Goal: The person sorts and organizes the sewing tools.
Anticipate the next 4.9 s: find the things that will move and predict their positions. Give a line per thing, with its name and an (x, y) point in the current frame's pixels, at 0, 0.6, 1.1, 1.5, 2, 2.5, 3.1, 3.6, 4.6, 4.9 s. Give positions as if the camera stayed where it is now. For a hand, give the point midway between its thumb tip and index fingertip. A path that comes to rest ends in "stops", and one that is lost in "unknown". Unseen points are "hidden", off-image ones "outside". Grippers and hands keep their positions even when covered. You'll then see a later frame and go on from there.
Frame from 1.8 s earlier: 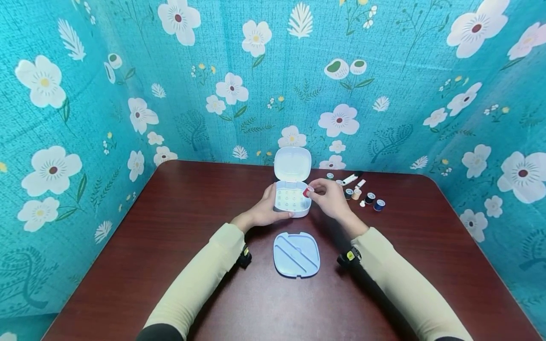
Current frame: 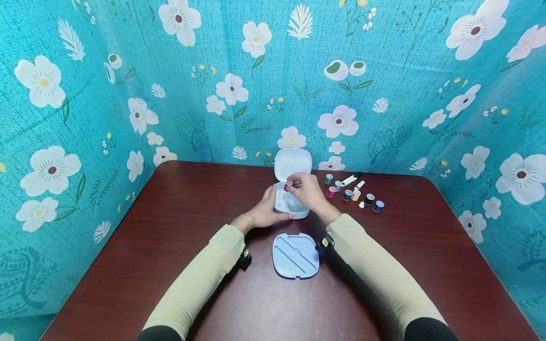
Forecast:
right hand: (292, 183) (288, 186) (286, 187) (285, 188) (283, 190) (286, 190) (295, 190) (305, 188) (327, 191) (332, 190)

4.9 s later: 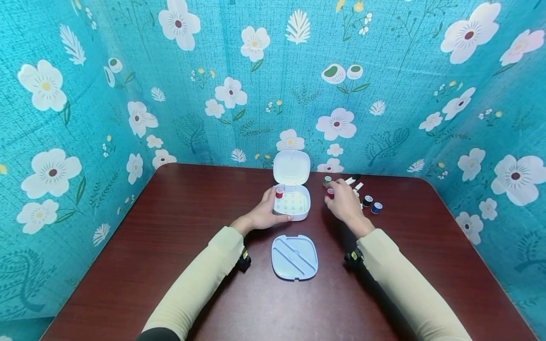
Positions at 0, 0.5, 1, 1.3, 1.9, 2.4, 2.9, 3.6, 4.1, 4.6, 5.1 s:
pink thread spool: (330, 193) (330, 193) (329, 193) (326, 194) (321, 195) (317, 193) (312, 192) (302, 190) (294, 190) (291, 191) (288, 192)
right hand: (331, 192) (332, 192) (331, 192) (330, 194) (327, 190) (322, 187) (318, 187) (307, 185) (299, 187) (295, 187) (293, 190)

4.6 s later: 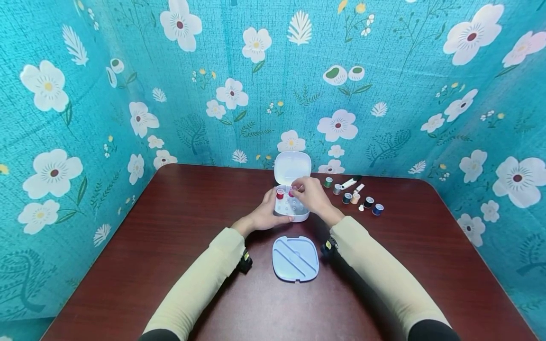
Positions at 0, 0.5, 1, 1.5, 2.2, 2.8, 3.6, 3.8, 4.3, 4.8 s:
right hand: (296, 189) (294, 191) (293, 191) (291, 192) (292, 192) (301, 194) (323, 195) (327, 196) (334, 200) (342, 208)

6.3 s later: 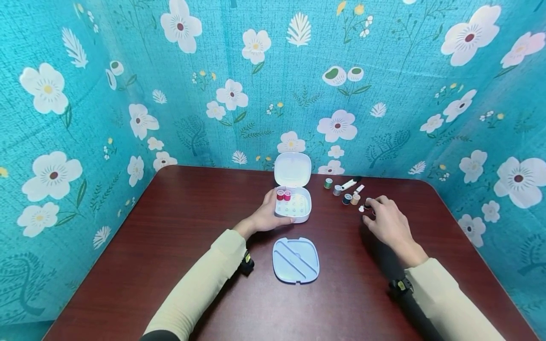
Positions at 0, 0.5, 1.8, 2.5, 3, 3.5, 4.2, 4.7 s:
blue thread spool: (379, 210) (379, 210) (377, 210) (375, 212) (371, 211) (364, 211) (360, 210) (355, 208)
right hand: (371, 210) (378, 209) (381, 208) (382, 207) (379, 205) (373, 205) (368, 205) (363, 202)

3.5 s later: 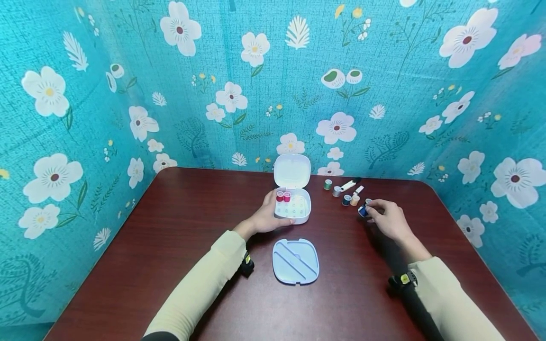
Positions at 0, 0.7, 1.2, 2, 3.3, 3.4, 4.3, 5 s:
blue thread spool: (363, 212) (359, 212) (354, 210) (346, 208) (342, 207) (341, 207) (336, 203) (330, 202)
right hand: (372, 206) (367, 206) (362, 204) (354, 203) (350, 202) (349, 202) (343, 199) (337, 197)

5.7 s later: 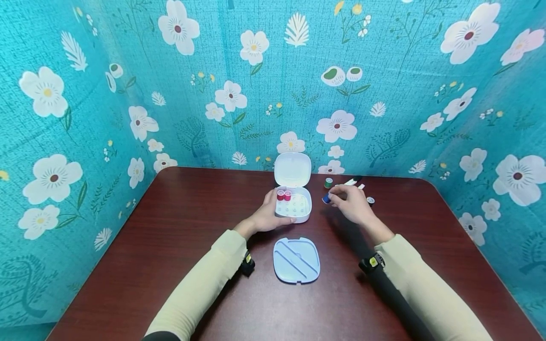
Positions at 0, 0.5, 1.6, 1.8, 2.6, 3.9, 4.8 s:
blue thread spool: (327, 199) (324, 199) (316, 199) (313, 199) (306, 198) (297, 196) (296, 195)
right hand: (334, 195) (331, 194) (323, 194) (321, 195) (313, 194) (303, 192) (301, 193)

